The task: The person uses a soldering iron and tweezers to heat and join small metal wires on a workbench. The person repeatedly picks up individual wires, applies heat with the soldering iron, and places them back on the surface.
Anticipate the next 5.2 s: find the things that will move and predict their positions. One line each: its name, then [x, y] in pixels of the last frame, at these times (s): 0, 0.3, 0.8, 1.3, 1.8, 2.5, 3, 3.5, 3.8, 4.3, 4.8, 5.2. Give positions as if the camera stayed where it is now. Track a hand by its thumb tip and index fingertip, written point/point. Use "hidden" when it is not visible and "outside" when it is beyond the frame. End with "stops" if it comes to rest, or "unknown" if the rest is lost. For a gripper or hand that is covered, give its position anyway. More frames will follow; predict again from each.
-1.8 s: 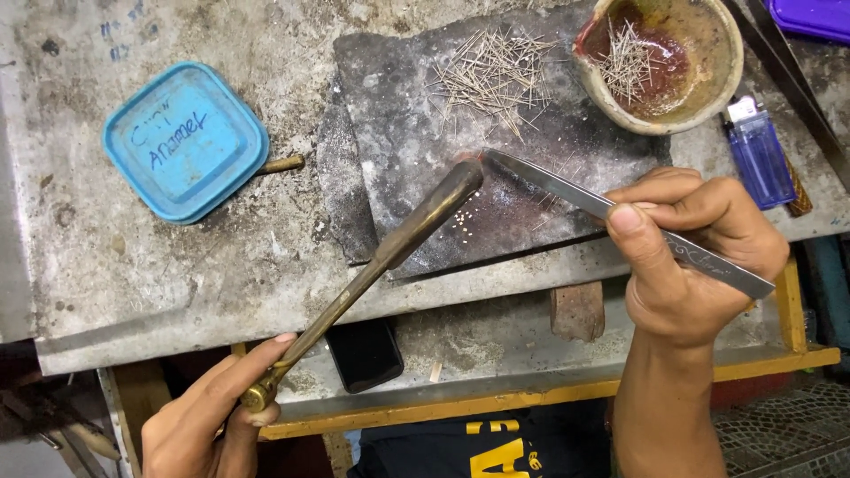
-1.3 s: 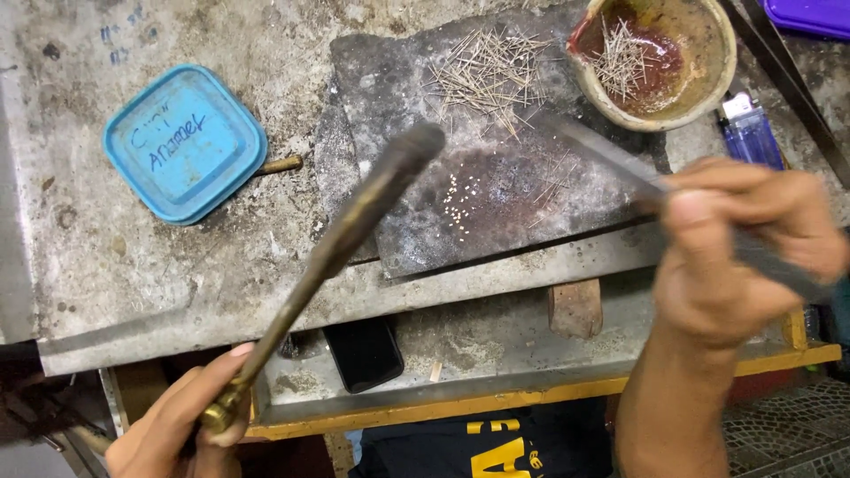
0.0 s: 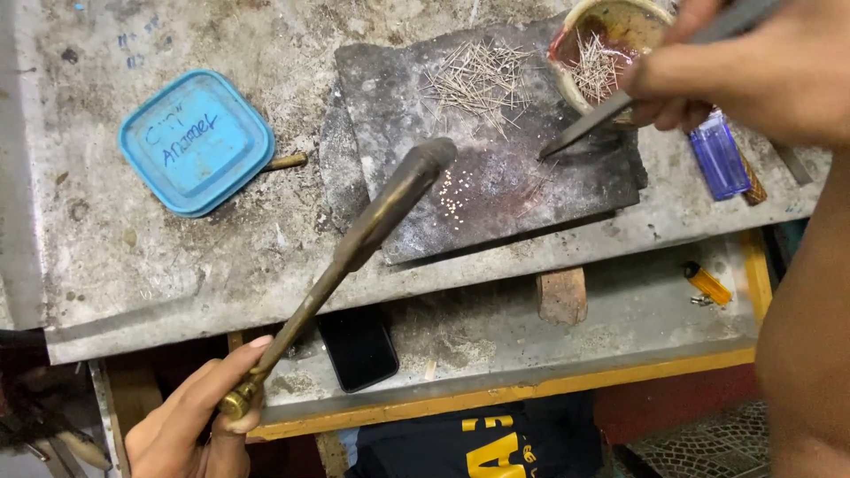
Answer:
brass soldering torch: [337, 271] [350, 272] [362, 259] [363, 256] [365, 256] [361, 260] [358, 257] [292, 253] [294, 253] [295, 258] [337, 265] [351, 272]
engraved steel tweezers: [671, 64] [665, 168] [603, 190] [602, 191] [601, 194] [605, 194] [608, 193] [742, 128] [703, 181] [711, 98] [687, 155] [603, 202]
left hand: [241, 387]/[267, 339] [249, 401]/[265, 339] [264, 385]/[276, 324] [268, 380]/[277, 321] [271, 374]/[282, 316] [268, 376]/[280, 320] [264, 370]/[280, 317] [212, 378]/[230, 335] [220, 379]/[232, 338] [206, 377]/[234, 340] [237, 388]/[262, 335] [254, 393]/[270, 335]
right hand: [622, 76]/[641, 107] [657, 155]/[690, 169] [591, 176]/[620, 195] [591, 175]/[617, 196] [590, 176]/[621, 198] [595, 178]/[623, 199] [599, 176]/[629, 197] [761, 133]/[751, 144] [700, 164]/[739, 186] [658, 79]/[697, 113] [681, 142]/[709, 162] [592, 188]/[618, 201]

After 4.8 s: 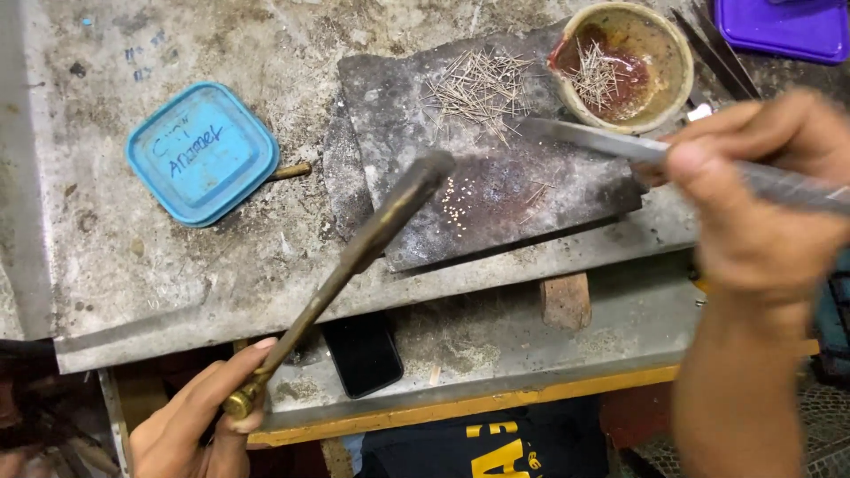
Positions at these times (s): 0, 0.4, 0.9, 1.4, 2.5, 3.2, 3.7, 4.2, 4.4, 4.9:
brass soldering torch: [343, 272] [356, 279] [357, 280] [358, 276] [302, 274] [287, 274] [288, 275] [340, 282] [352, 280] [360, 275]
engraved steel tweezers: [691, 162] [607, 208] [603, 210] [602, 209] [717, 151] [692, 206] [683, 207] [622, 217] [610, 216] [607, 211]
left hand: [245, 396]/[268, 342] [261, 400]/[276, 342] [263, 400]/[277, 339] [267, 396]/[280, 338] [216, 393]/[240, 352] [206, 401]/[235, 355] [209, 399]/[233, 357] [253, 398]/[272, 350] [261, 394]/[276, 343] [269, 391]/[282, 338]
right hand: [685, 149]/[713, 169] [596, 195]/[622, 208] [593, 196]/[624, 212] [592, 196]/[624, 213] [736, 163]/[726, 177] [689, 187]/[719, 209] [672, 188]/[702, 208] [616, 201]/[641, 216] [600, 198]/[624, 219] [599, 197]/[621, 216]

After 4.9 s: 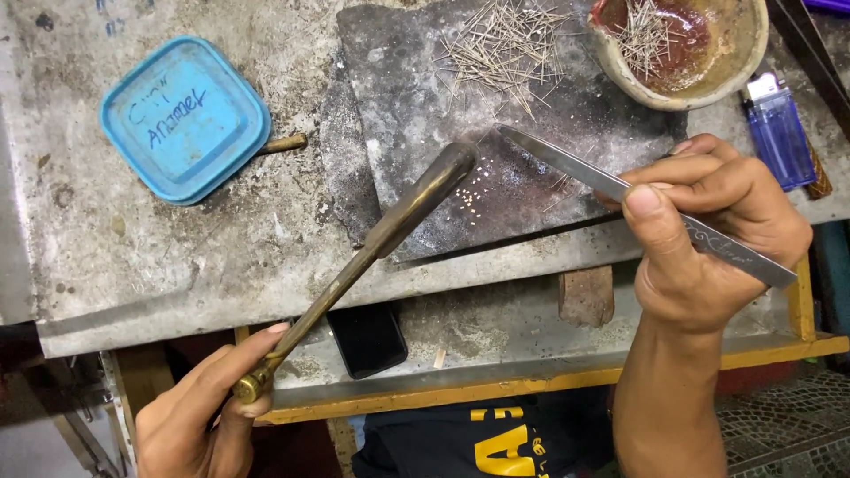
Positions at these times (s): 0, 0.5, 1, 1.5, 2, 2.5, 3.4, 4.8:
brass soldering torch: [360, 263] [359, 261] [348, 257] [279, 252] [277, 248] [279, 246] [345, 278] [358, 269]
engraved steel tweezers: [645, 200] [644, 202] [654, 202] [787, 155] [763, 203] [774, 158] [642, 211] [625, 216]
left hand: [258, 389]/[274, 330] [259, 385]/[275, 327] [252, 377]/[268, 328] [199, 379]/[219, 346] [197, 384]/[212, 347] [187, 391]/[217, 343] [235, 407]/[258, 345] [250, 393]/[271, 333]
right hand: [638, 183]/[661, 207] [638, 182]/[664, 211] [654, 181]/[678, 209] [843, 166]/[818, 183] [756, 182]/[789, 210] [761, 125]/[801, 163] [637, 192]/[662, 214] [619, 198]/[654, 227]

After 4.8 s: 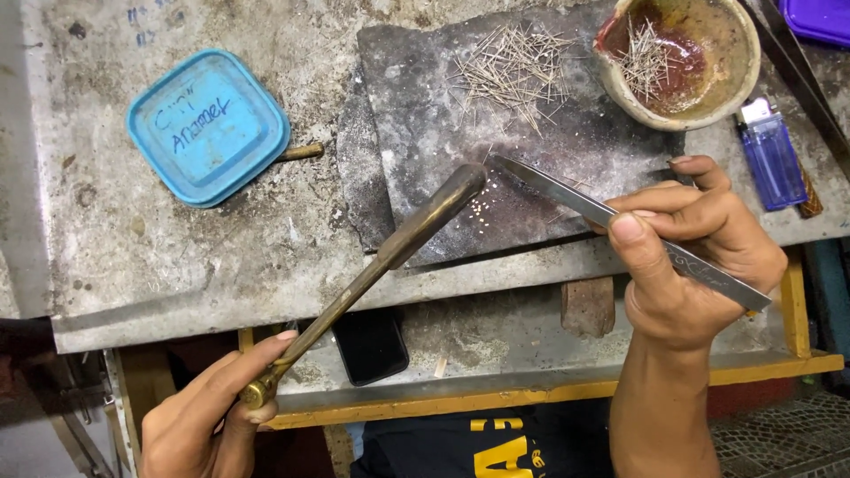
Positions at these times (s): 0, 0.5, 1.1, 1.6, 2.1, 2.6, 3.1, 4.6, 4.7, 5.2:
brass soldering torch: [371, 274] [368, 275] [280, 265] [275, 264] [283, 264] [335, 289] [358, 272] [362, 271] [357, 274] [281, 268]
engraved steel tweezers: [628, 228] [627, 230] [801, 145] [739, 241] [724, 239] [701, 232] [643, 217] [642, 215] [643, 216] [823, 146]
left hand: [264, 391]/[284, 333] [263, 393]/[282, 337] [217, 412]/[225, 345] [218, 425]/[226, 351] [221, 408]/[234, 344] [234, 402]/[266, 352] [261, 385]/[279, 335] [260, 382]/[283, 332] [258, 386]/[280, 334] [213, 427]/[226, 347]
right hand: [623, 210]/[655, 239] [620, 211]/[653, 240] [823, 141]/[801, 160] [742, 223]/[763, 248] [725, 222]/[742, 241] [706, 215]/[718, 238] [637, 196]/[662, 218] [635, 196]/[655, 217] [640, 195]/[659, 218] [846, 139]/[831, 161]

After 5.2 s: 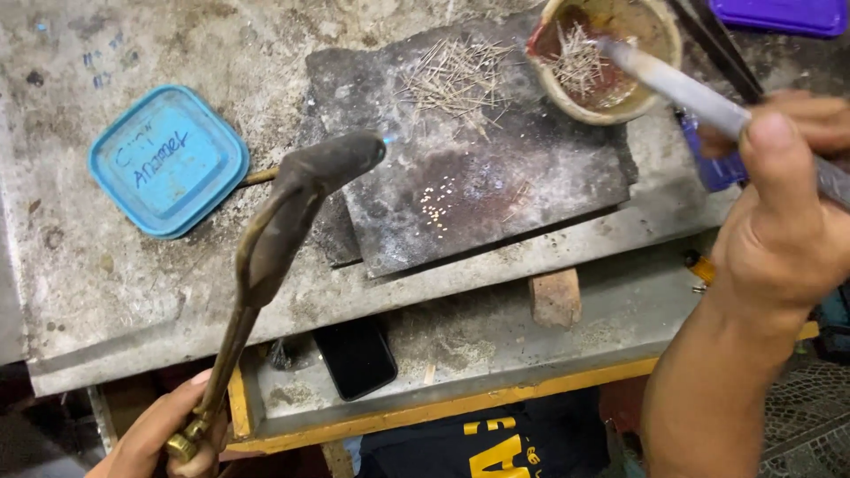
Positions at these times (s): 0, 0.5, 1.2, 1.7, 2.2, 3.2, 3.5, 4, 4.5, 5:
brass soldering torch: [256, 289] [233, 283] [242, 288] [332, 333] [346, 320] [359, 310] [359, 309] [360, 308] [336, 311] [264, 302]
engraved steel tweezers: [744, 126] [690, 215] [685, 225] [645, 248] [638, 248] [638, 247] [639, 246] [639, 245] [644, 245] [746, 142]
left hand: [198, 454]/[206, 373] [205, 441]/[204, 370] [210, 443]/[210, 369] [233, 459]/[261, 384] [238, 419]/[270, 373] [252, 416]/[277, 371] [248, 417]/[276, 369] [249, 410]/[277, 369] [225, 419]/[258, 375] [203, 444]/[215, 382]
right hand: [761, 118]/[754, 139] [686, 203]/[713, 223] [680, 211]/[702, 230] [636, 236]/[661, 249] [632, 236]/[657, 248] [628, 234]/[657, 248] [629, 232]/[654, 247] [632, 233]/[660, 247] [635, 231]/[663, 246] [784, 154]/[762, 163]

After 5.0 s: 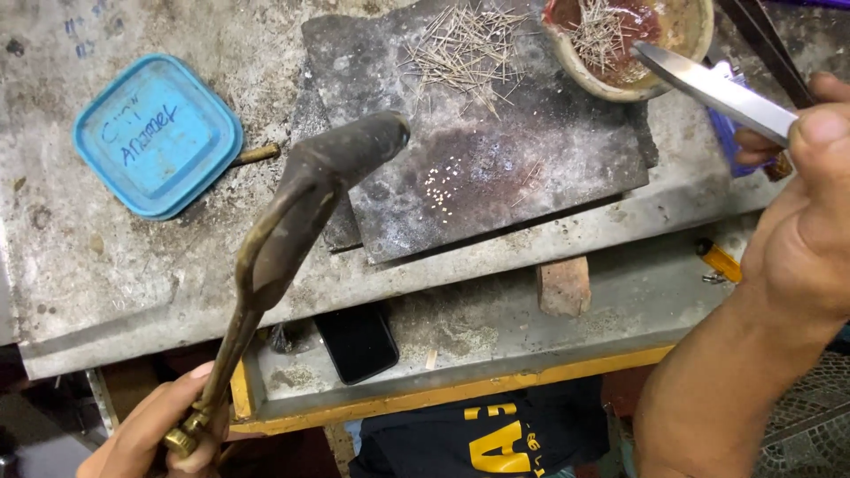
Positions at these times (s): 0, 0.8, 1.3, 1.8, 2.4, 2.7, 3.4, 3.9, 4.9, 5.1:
brass soldering torch: [260, 287] [244, 289] [270, 294] [273, 299] [327, 299] [359, 285] [344, 279] [346, 278] [348, 274] [333, 279]
engraved steel tweezers: [777, 123] [702, 201] [710, 184] [694, 185] [690, 158] [682, 227] [633, 204] [631, 203] [629, 201] [636, 200]
left hand: [199, 430]/[210, 368] [197, 441]/[203, 366] [202, 435]/[216, 374] [192, 431]/[218, 370] [215, 415]/[247, 369] [242, 397]/[269, 351] [239, 393]/[261, 351] [239, 396]/[261, 345] [240, 398]/[260, 341] [228, 402]/[243, 351]
right hand: [818, 137]/[792, 146] [704, 176]/[733, 203] [721, 167]/[756, 186] [695, 206]/[703, 174] [709, 148]/[675, 151] [698, 222]/[723, 220] [624, 187]/[650, 196] [622, 187]/[646, 196] [619, 187]/[641, 197] [634, 183]/[657, 193]

